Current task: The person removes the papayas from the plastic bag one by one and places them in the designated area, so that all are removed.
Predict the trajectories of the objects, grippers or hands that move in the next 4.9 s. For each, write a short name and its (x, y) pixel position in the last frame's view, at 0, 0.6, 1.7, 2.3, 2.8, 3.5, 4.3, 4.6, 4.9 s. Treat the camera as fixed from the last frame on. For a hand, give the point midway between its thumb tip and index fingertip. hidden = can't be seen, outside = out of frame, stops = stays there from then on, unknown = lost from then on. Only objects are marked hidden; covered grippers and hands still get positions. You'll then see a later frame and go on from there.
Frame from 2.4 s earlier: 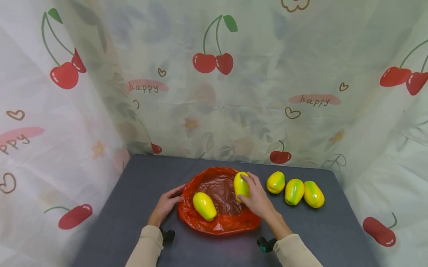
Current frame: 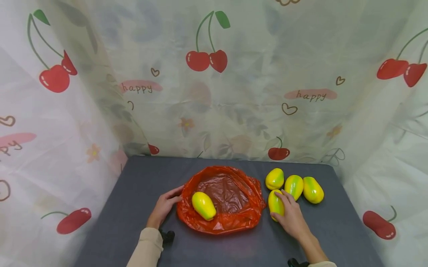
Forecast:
right hand: (271, 200) (272, 200) (269, 187) (257, 181) (242, 182) unknown

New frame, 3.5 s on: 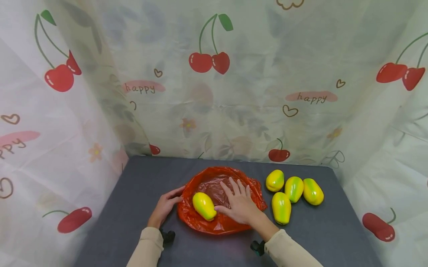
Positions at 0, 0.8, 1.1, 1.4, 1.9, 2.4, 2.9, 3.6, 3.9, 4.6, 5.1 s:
yellow-green papaya: (205, 206) (205, 206) (203, 205) (202, 205) (201, 205) (200, 204) (204, 201) (220, 194) (232, 191) (261, 189) (279, 189)

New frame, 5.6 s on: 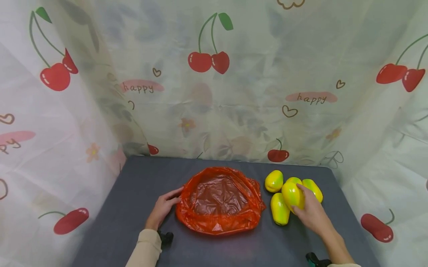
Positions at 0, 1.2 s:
yellow-green papaya: (293, 196) (302, 215)
right hand: (292, 194) (300, 210)

